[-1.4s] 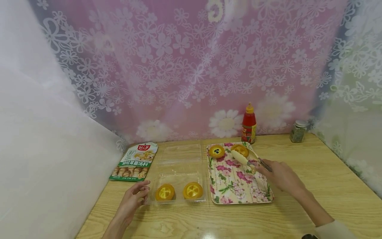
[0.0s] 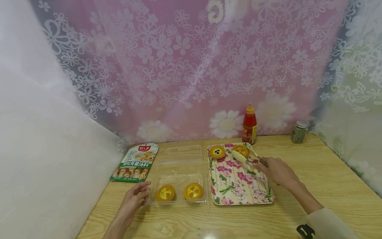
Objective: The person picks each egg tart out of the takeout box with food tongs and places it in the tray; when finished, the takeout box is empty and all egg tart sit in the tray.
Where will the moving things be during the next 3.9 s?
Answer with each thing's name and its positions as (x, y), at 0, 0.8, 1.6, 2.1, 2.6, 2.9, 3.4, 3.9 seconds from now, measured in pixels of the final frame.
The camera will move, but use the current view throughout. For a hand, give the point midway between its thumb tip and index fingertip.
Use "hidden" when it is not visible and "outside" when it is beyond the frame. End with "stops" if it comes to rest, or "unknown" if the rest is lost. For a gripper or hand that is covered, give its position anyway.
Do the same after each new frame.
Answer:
cream-tipped metal food tongs: (255, 163) (255, 161) (252, 156) (243, 160) (227, 166) (219, 172) (207, 178) (195, 183)
right hand: (259, 162) (260, 161) (258, 156) (248, 159) (232, 165) (225, 172) (212, 178) (201, 183)

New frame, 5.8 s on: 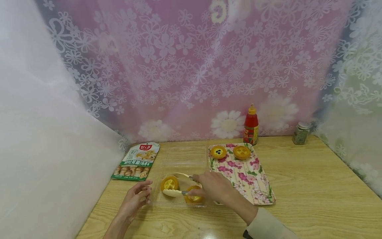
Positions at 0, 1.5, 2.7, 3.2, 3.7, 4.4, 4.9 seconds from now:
cream-tipped metal food tongs: (188, 186) (188, 183) (232, 166) (243, 167) (242, 172) (241, 175) (242, 172)
egg tart with yellow fruit topping: (169, 185) (171, 179) (212, 157) (225, 158) (225, 164) (223, 167) (222, 166)
right hand: (194, 187) (193, 183) (238, 166) (248, 167) (248, 173) stops

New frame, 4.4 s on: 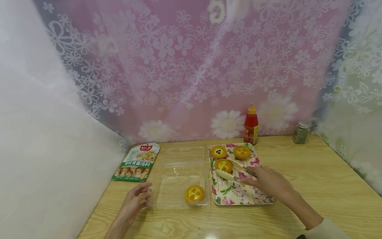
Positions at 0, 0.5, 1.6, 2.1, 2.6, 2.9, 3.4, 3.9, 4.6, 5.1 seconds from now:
cream-tipped metal food tongs: (241, 175) (242, 171) (236, 172) (225, 179) (213, 182) (208, 184) (205, 184) (205, 183) (203, 184) (202, 182)
egg tart with yellow fruit topping: (195, 195) (195, 195) (195, 195) (195, 195) (195, 195) (195, 195) (195, 192) (195, 190) (194, 184) (191, 180)
right hand: (246, 175) (248, 173) (240, 172) (230, 180) (217, 183) (213, 187) (211, 183) (210, 184) (210, 191) (207, 184)

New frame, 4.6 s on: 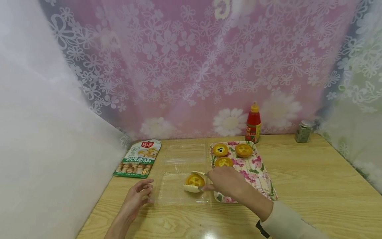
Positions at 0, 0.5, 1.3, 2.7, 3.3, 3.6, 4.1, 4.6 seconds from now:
cream-tipped metal food tongs: (205, 182) (203, 180) (223, 166) (267, 171) (263, 170) (263, 171) (262, 170) (267, 166)
egg tart with yellow fruit topping: (195, 182) (193, 178) (207, 159) (252, 163) (250, 165) stops
right hand: (212, 189) (209, 182) (227, 165) (272, 170) (268, 172) (268, 172) (268, 171) (276, 166)

